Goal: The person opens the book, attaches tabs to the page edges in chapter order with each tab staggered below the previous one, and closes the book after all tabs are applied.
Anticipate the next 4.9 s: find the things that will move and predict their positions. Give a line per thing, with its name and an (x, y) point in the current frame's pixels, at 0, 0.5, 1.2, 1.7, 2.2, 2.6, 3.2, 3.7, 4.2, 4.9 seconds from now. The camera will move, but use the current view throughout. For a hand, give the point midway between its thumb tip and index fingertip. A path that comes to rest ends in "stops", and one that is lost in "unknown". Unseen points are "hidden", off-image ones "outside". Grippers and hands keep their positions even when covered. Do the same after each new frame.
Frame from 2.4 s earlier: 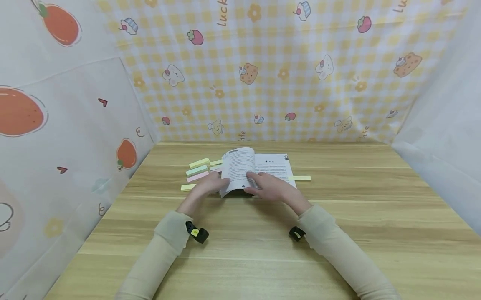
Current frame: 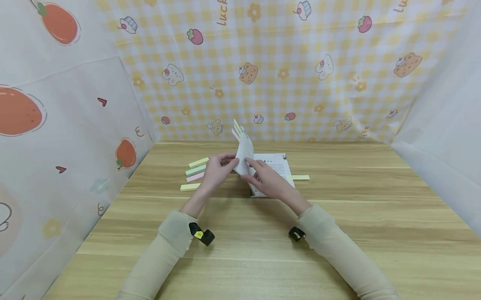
left hand: (236, 158) (243, 158) (255, 162) (262, 166) (269, 174) (266, 178) (265, 183) (265, 184) stops
right hand: (241, 168) (245, 160) (254, 150) (260, 148) (270, 153) (274, 155) (281, 170) stops

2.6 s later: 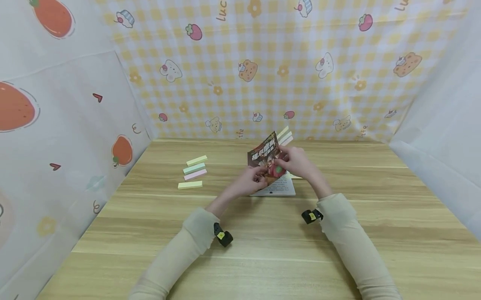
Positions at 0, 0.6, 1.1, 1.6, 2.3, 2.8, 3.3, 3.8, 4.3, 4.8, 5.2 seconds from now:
left hand: (265, 177) (264, 182) (263, 183) (263, 186) (262, 185) (257, 179) (254, 180) (251, 189) (249, 183) (249, 176) (247, 172)
right hand: (273, 153) (280, 169) (282, 175) (281, 174) (282, 172) (285, 169) (284, 177) (283, 179) (279, 177) (277, 173) (276, 171)

